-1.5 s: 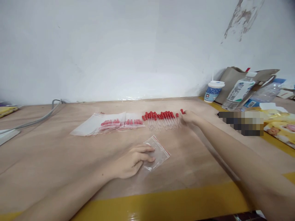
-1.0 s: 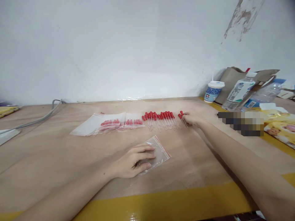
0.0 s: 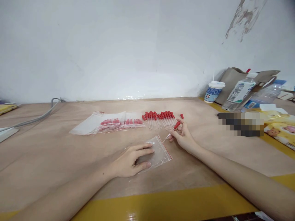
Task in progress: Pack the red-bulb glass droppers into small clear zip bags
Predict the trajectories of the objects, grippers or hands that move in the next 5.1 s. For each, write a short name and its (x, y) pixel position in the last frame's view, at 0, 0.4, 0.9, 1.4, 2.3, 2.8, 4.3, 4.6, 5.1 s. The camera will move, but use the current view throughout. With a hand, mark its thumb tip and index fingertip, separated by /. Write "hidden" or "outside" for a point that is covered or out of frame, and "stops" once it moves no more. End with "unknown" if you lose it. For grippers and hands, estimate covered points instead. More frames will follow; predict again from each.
small clear zip bag: (155, 153) (155, 154) (155, 153) (154, 151) (157, 149) (158, 145) stops
red-bulb glass dropper: (172, 131) (173, 132) (171, 133) (164, 148) (159, 152) (161, 151) stops
red-bulb glass dropper: (183, 120) (183, 120) (183, 120) (183, 120) (183, 120) (183, 120) (168, 142) (160, 146) (157, 147)
left hand: (150, 164)/(156, 152) (150, 165)/(157, 153) (150, 165)/(157, 152) (150, 163)/(156, 141) (149, 160)/(153, 145) (148, 159)/(148, 152) (147, 157)/(151, 142) (147, 157)/(152, 142) (147, 157)/(153, 147)
right hand: (170, 129)/(176, 119) (172, 129)/(178, 120) (170, 130)/(175, 122) (172, 152)/(174, 145) (167, 143)/(170, 151) (168, 141)/(170, 137) (177, 142)/(174, 141) (169, 143)/(167, 143) (178, 122)/(179, 122)

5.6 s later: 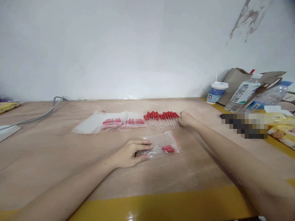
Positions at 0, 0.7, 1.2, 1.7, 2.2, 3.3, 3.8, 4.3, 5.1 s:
red-bulb glass dropper: (179, 120) (179, 131) (169, 141) (159, 145) stops
red-bulb glass dropper: hidden (177, 121) (177, 121) (194, 126) hidden (170, 138) (168, 139) (164, 141) (157, 142)
left hand: (149, 158)/(155, 147) (149, 157)/(155, 146) (149, 157)/(155, 141) (149, 157)/(155, 144) (148, 157)/(154, 146) (148, 157)/(155, 140) stops
right hand: (179, 120)/(179, 117) (179, 128)/(185, 122) (176, 141)/(174, 139) (185, 128)/(187, 125) unknown

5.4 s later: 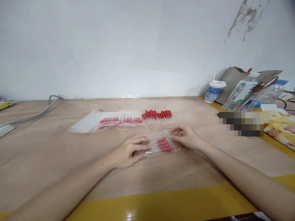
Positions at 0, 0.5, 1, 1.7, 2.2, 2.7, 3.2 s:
red-bulb glass dropper: hidden (172, 117) (175, 116) (182, 126) (179, 129) (168, 136) (164, 137)
left hand: (146, 155)/(153, 148) (146, 154)/(154, 147) (146, 154)/(154, 147) (146, 154)/(154, 147) (146, 154)/(153, 142) stops
right hand: (171, 136)/(173, 131) (171, 117)/(174, 120) (174, 115)/(176, 116) (178, 125)/(187, 116) (179, 126)/(183, 123) (175, 136)/(175, 131) (170, 137)/(174, 135)

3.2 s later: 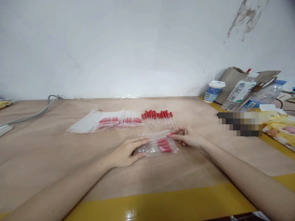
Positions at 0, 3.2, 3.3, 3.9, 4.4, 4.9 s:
small clear zip bag: (158, 144) (132, 118) stops
red-bulb glass dropper: hidden (176, 115) (178, 120) (174, 128) (166, 140) (157, 147)
left hand: (145, 154)/(152, 141) (141, 149)/(146, 138) (142, 153)/(147, 141) (144, 154)/(149, 142) (144, 154)/(149, 137) (144, 155)/(148, 138)
right hand: (170, 137)/(173, 135) (174, 116)/(175, 112) (175, 120)/(176, 112) (173, 126)/(178, 121) (174, 142)/(173, 138) (165, 148)/(164, 144)

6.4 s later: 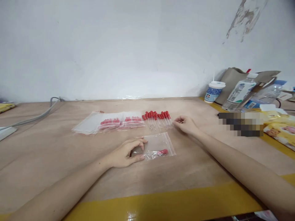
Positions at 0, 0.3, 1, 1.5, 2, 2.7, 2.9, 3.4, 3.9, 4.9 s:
red-bulb glass dropper: hidden (169, 118) (173, 118) (179, 119) (182, 120) (173, 132) (166, 139) (158, 146) (156, 149) (155, 149)
left hand: (144, 158)/(143, 152) (144, 158)/(148, 148) (144, 158)/(149, 147) (144, 158)/(150, 145) (144, 158)/(150, 144) (144, 158)/(150, 142) (144, 157)/(150, 141) (145, 157)/(151, 141) (145, 157)/(151, 142) (144, 158)/(151, 148)
right hand: (172, 123)/(175, 123) (166, 117)/(170, 119) (169, 117)/(172, 116) (176, 119)/(178, 117) (180, 119)/(181, 115) (175, 129)/(178, 124) (175, 134)/(172, 132) (167, 145)/(165, 143) (167, 148)/(167, 143) (175, 119)/(176, 113)

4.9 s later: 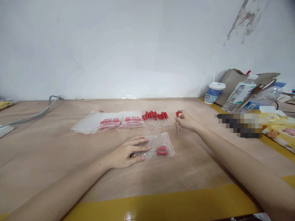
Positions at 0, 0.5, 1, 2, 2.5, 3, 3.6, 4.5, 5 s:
red-bulb glass dropper: (177, 122) (175, 132) (160, 144) (155, 147) hidden hidden (155, 148) stops
red-bulb glass dropper: hidden hidden hidden (167, 119) (171, 117) (183, 127) (176, 135) (166, 141) (157, 145)
right hand: (175, 120)/(176, 114) (175, 128)/(180, 126) (168, 142)/(166, 142) (164, 118)/(168, 119) (169, 114)/(172, 117) (178, 127)/(185, 123) (176, 130)/(179, 132) (170, 140)/(174, 139) (165, 140)/(167, 141)

